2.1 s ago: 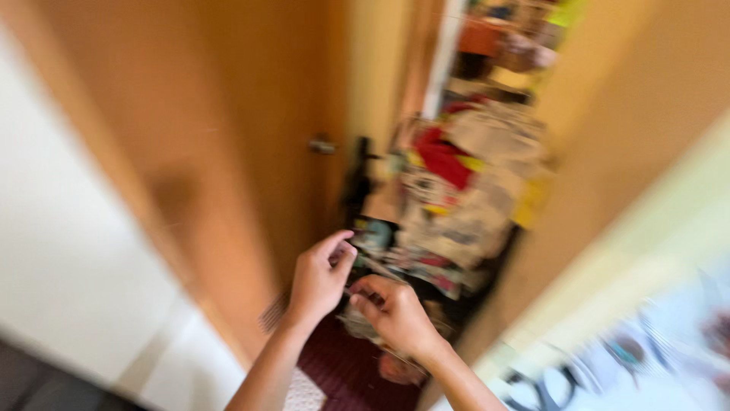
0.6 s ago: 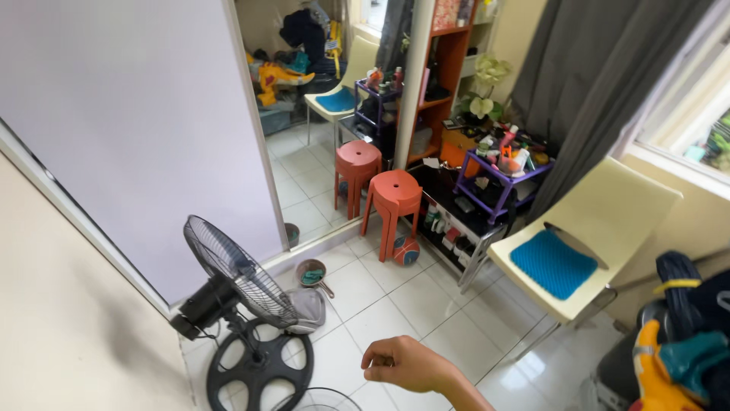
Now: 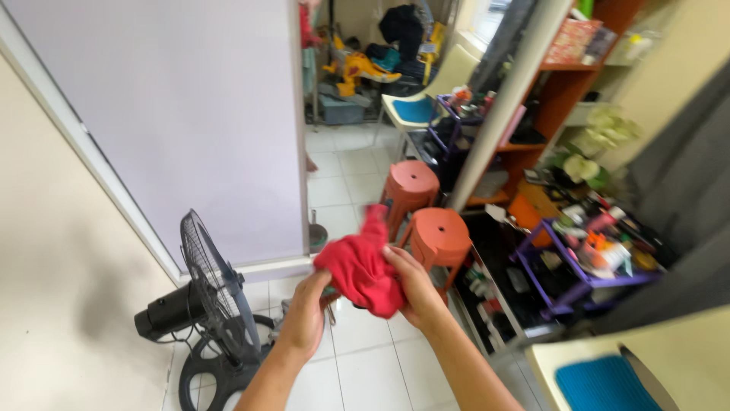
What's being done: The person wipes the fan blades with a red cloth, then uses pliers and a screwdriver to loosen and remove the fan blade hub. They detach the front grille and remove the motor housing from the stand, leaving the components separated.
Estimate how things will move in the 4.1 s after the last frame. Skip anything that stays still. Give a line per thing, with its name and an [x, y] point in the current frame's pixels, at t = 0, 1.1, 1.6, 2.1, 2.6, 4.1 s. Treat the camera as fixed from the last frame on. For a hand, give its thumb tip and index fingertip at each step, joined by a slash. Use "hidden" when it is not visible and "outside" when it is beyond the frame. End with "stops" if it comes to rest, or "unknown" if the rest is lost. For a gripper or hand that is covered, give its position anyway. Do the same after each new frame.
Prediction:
red cloth: [360, 269] [275, 183] [298, 219] [289, 269] [281, 270] [230, 274]
gray three-blade fan propeller: [228, 281] [228, 281] [228, 281] [228, 281] [228, 281] [197, 281]
left hand: [322, 269]/[346, 266] [234, 180]/[250, 179] [298, 264]/[282, 262] [285, 253]/[277, 250] [253, 257]/[240, 259] [209, 263]/[204, 267]
right hand: [390, 250]/[378, 246] [306, 163]/[306, 154] [304, 186]/[300, 178] [307, 256]/[302, 259] [267, 265]/[257, 263] [215, 276]/[206, 274]

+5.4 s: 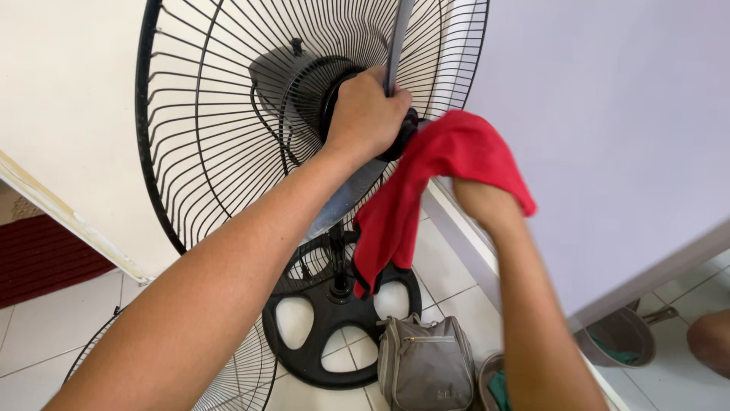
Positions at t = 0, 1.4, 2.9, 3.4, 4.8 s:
red cloth: [439, 166] [549, 161] [429, 197] [426, 195] [462, 372]
gray three-blade fan propeller: [388, 126] [386, 133] [377, 137] [379, 141] [399, 141]
left hand: [400, 86]/[394, 91] [404, 93]/[394, 98] [409, 100]/[397, 104] [411, 97]/[400, 101] [413, 100]/[407, 110]
right hand: [458, 155]/[452, 143] [506, 117]/[503, 109] [403, 151]/[411, 143] [397, 151]/[407, 143] [451, 350]/[459, 341]

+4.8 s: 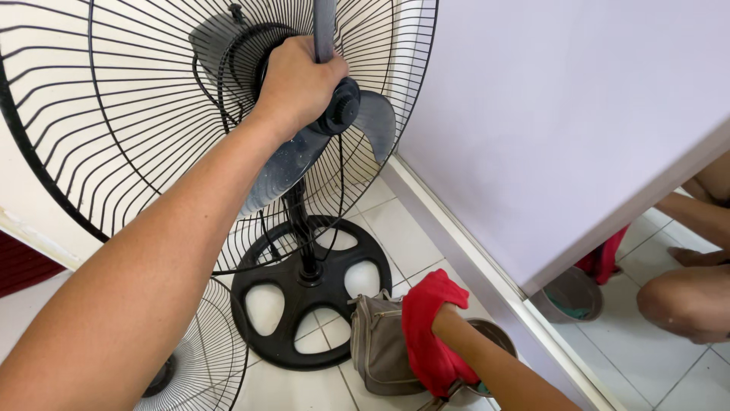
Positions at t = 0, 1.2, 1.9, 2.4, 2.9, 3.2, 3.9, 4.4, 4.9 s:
red cloth: [429, 329] [412, 358] [444, 377] [454, 355] [454, 355] [454, 355] [454, 355] [490, 300] [499, 288]
gray zippered tool bag: [382, 345] [382, 351] [425, 350] [429, 330] [429, 330] [429, 330] [429, 330] [429, 330] [476, 344]
gray three-blade fan propeller: [333, 105] [344, 107] [342, 104] [339, 100] [331, 96] [326, 94] [277, 197] stops
left hand: [342, 58]/[339, 70] [342, 60]/[339, 73] [337, 58]/[334, 77] [331, 55]/[332, 61] [330, 57]/[332, 59] [333, 60]/[335, 62] [430, 172]/[399, 132] [447, 302]/[442, 291] [439, 329]/[434, 327]
right hand: [417, 310]/[425, 301] [410, 327]/[410, 312] [448, 359]/[469, 354] [343, 138]/[376, 117] [327, 108]/[359, 105] [327, 107]/[358, 107] [452, 326]/[449, 296] [495, 296]/[488, 272] [479, 325]/[480, 317]

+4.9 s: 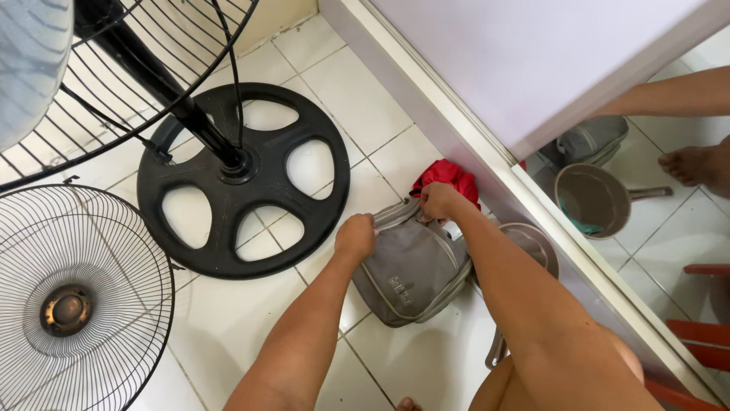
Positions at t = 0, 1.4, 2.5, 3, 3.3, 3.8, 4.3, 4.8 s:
gray zippered tool bag: [411, 265] [428, 227] [416, 206] [403, 211] [402, 214] [394, 203] [393, 213] [389, 220]
left hand: [377, 232]/[371, 229] [403, 196]/[399, 193] [402, 190]/[405, 189] [386, 189]/[385, 192] [379, 193]/[381, 195] [373, 183]/[374, 181] [372, 181]/[368, 184] [368, 186]/[369, 192]
right hand: [424, 221]/[426, 212] [418, 182]/[410, 179] [408, 194]/[410, 191] [395, 192]/[394, 190] [397, 187]/[395, 187] [389, 188]/[392, 180] [376, 190]/[381, 188] [373, 200]/[372, 199]

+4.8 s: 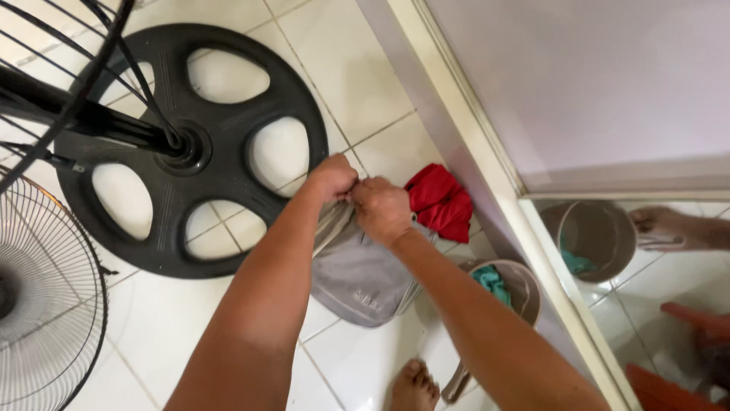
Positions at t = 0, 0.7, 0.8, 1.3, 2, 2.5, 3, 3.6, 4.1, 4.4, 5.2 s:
gray zippered tool bag: [363, 272] [368, 306] [364, 307] [364, 321] [370, 286] [373, 303] hidden [413, 377] [401, 334] hidden hidden
yellow and black pliers: hidden hidden hidden hidden hidden hidden [393, 261] [391, 232] [389, 209] [400, 239] outside
left hand: [355, 175]/[354, 182] [334, 234]/[322, 230] [326, 241]/[313, 243] [313, 277]/[312, 280] [345, 281]/[343, 263] [363, 304]/[363, 303] [355, 231]/[361, 227] [354, 181]/[344, 157] [348, 187]/[329, 178] [341, 221]/[346, 229] outside
right hand: [355, 206]/[353, 205] [330, 255]/[318, 261] [328, 250]/[316, 261] [321, 276]/[314, 286] [410, 306]/[415, 310] [433, 304]/[429, 297] [429, 233]/[442, 229] [386, 257]/[391, 245] [390, 223]/[393, 208] [433, 244]/[435, 230] outside

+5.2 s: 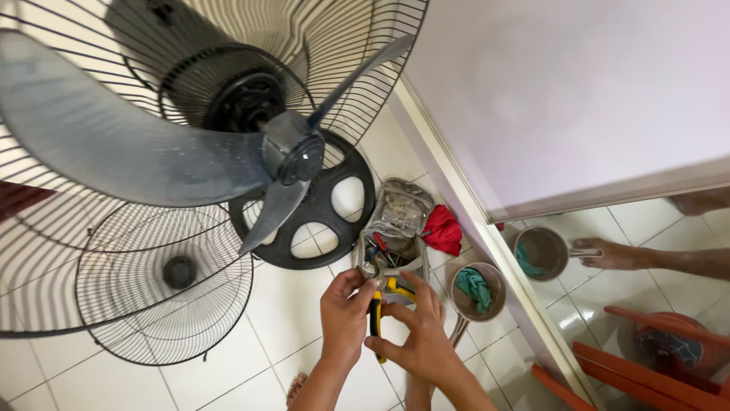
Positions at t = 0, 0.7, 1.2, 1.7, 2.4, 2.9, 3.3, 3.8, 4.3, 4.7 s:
gray three-blade fan propeller: [291, 148] [291, 148] [291, 148] [291, 148] [284, 89] [317, 111] [316, 115] [306, 123] [305, 114] [303, 113]
yellow and black pliers: [384, 292] [340, 196] [336, 203] [326, 187] [305, 160] [358, 196] [362, 184] [365, 160] [380, 128] [371, 220]
left hand: [373, 280]/[371, 274] [318, 189]/[308, 186] [313, 193]/[298, 186] [277, 233]/[262, 195] [258, 79]/[245, 29] [305, 119]/[290, 77] [300, 121]/[290, 87] [286, 112]/[289, 91] [293, 59]/[300, 59] [286, 225]/[261, 199]
right hand: [372, 343]/[381, 312] [329, 280]/[347, 213] [322, 292]/[341, 212] [297, 252]/[328, 194] [264, 210]/[306, 167] [342, 246]/[351, 198] [361, 246]/[357, 180] [364, 188]/[358, 159] [389, 150]/[381, 147] [352, 267]/[370, 217]

